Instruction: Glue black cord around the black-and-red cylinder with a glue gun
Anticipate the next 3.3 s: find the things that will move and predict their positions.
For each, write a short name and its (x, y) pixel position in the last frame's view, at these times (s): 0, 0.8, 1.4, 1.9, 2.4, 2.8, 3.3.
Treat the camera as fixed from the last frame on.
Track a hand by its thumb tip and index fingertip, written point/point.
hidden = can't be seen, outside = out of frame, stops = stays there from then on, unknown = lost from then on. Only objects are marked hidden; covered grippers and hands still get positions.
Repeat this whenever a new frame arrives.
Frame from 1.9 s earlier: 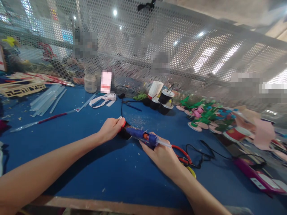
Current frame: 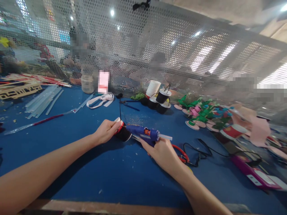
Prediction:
blue glue gun: (144, 133) (145, 132) (144, 125) (145, 119) (148, 120) hidden hidden
black cord: (120, 111) (120, 111) (120, 111) (120, 111) (121, 108) (130, 120) (133, 122)
right hand: (142, 138)/(143, 143) (141, 137)/(143, 143) (139, 131)/(142, 134) (144, 118)/(147, 125) (121, 112)/(121, 120) (132, 111)/(133, 116) (133, 113)/(133, 119)

